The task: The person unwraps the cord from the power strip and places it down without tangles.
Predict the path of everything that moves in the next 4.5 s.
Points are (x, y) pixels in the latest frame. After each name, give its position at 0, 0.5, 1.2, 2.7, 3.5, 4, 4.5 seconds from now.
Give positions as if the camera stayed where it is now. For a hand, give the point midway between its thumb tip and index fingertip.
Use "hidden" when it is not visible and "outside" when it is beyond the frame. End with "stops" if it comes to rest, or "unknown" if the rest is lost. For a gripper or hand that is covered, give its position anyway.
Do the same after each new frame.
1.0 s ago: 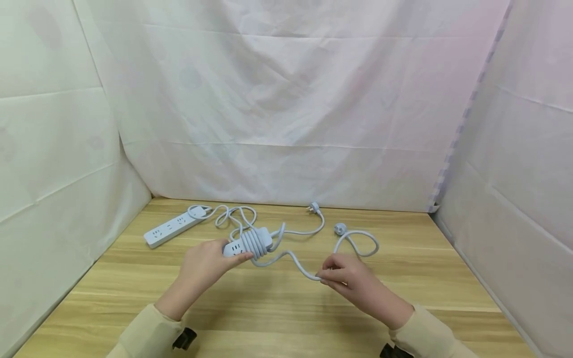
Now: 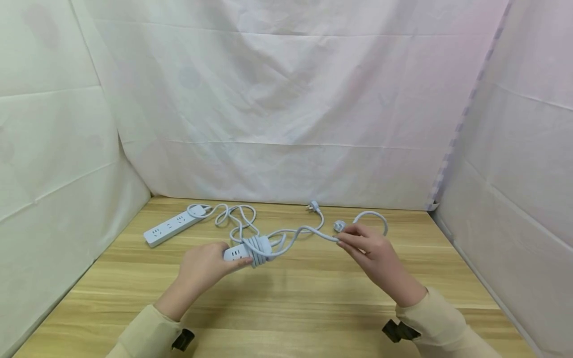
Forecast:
white power strip with cord: (236, 255) (236, 259) (242, 263) (257, 249) (263, 248) stops
left hand: (237, 265) (236, 269) (245, 272) (262, 257) (266, 254) (273, 254) (272, 249)
right hand: (337, 244) (342, 231) (340, 230) (313, 253) (278, 263) stops

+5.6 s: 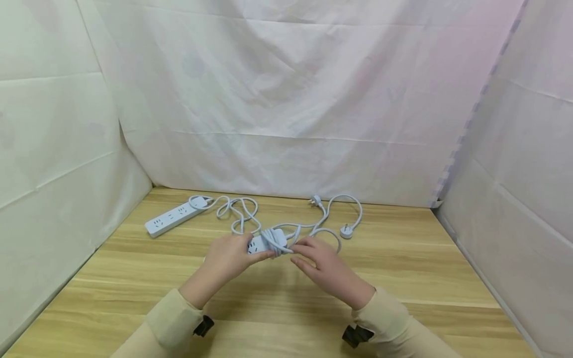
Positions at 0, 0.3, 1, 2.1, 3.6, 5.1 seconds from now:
white power strip with cord: (254, 248) (254, 251) (250, 258) (238, 242) (234, 255) (243, 256)
left hand: (262, 256) (261, 262) (260, 267) (246, 239) (247, 266) (259, 261)
right hand: (290, 257) (296, 254) (307, 242) (312, 263) (337, 239) (352, 227)

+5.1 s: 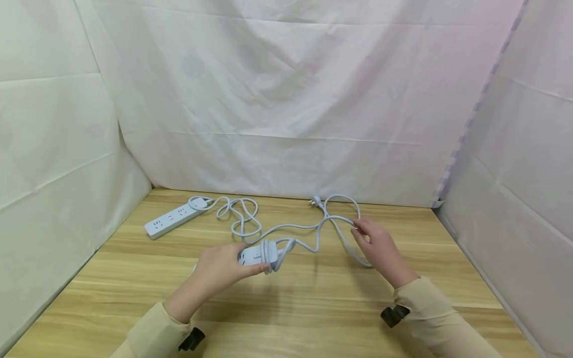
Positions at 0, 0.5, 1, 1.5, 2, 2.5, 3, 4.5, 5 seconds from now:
white power strip with cord: (244, 258) (248, 253) (251, 250) (259, 252) (262, 256) (260, 252) (255, 248) (244, 267) (241, 261)
left hand: (259, 262) (261, 254) (264, 250) (271, 258) (276, 261) (273, 251) (267, 248) (264, 271) (258, 260)
right hand: (353, 227) (344, 233) (303, 260) (282, 264) (282, 266) (279, 271) (278, 273) (303, 251) (307, 261)

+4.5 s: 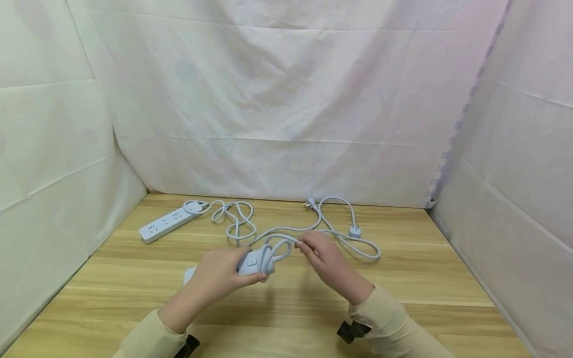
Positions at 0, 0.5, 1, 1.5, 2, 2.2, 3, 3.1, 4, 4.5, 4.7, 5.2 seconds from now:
white power strip with cord: (238, 267) (235, 262) (228, 257) (225, 259) (224, 265) (221, 266) (213, 272) (213, 272) (209, 259) (220, 250) (224, 251) (239, 250)
left hand: (258, 271) (252, 260) (242, 252) (240, 257) (240, 269) (238, 271) (235, 274) (234, 274) (224, 260) (237, 250) (241, 248) (255, 247)
right hand: (297, 250) (300, 260) (305, 272) (312, 280) (315, 271) (319, 267) (343, 243) (346, 242) (366, 244) (357, 252) (359, 251) (356, 256)

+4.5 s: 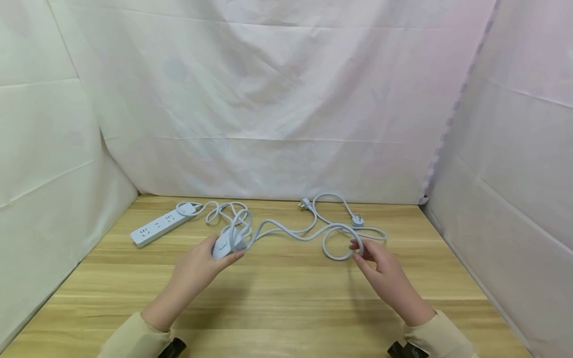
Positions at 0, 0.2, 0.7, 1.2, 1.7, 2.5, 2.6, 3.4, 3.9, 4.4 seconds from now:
white power strip with cord: (216, 253) (220, 253) (235, 252) (242, 250) (245, 251) (259, 262) (262, 263) (276, 261) (280, 259) (281, 260)
left hand: (233, 251) (237, 249) (251, 248) (258, 249) (259, 250) (279, 266) (281, 267) (295, 267) (299, 266) (288, 264)
right hand: (354, 251) (356, 249) (353, 254) (368, 258) (395, 238) (407, 239) (406, 239) (388, 248) (379, 249) (364, 251)

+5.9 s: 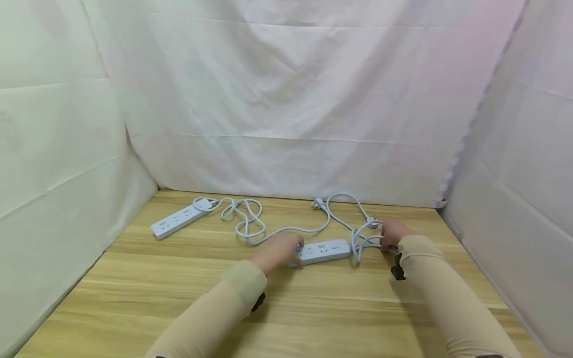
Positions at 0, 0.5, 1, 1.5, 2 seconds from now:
white power strip with cord: (320, 252) (331, 247) (337, 240) (341, 237) (341, 237)
left hand: (303, 258) (315, 255) (322, 248) stops
right hand: (385, 251) (396, 247) (400, 244) stops

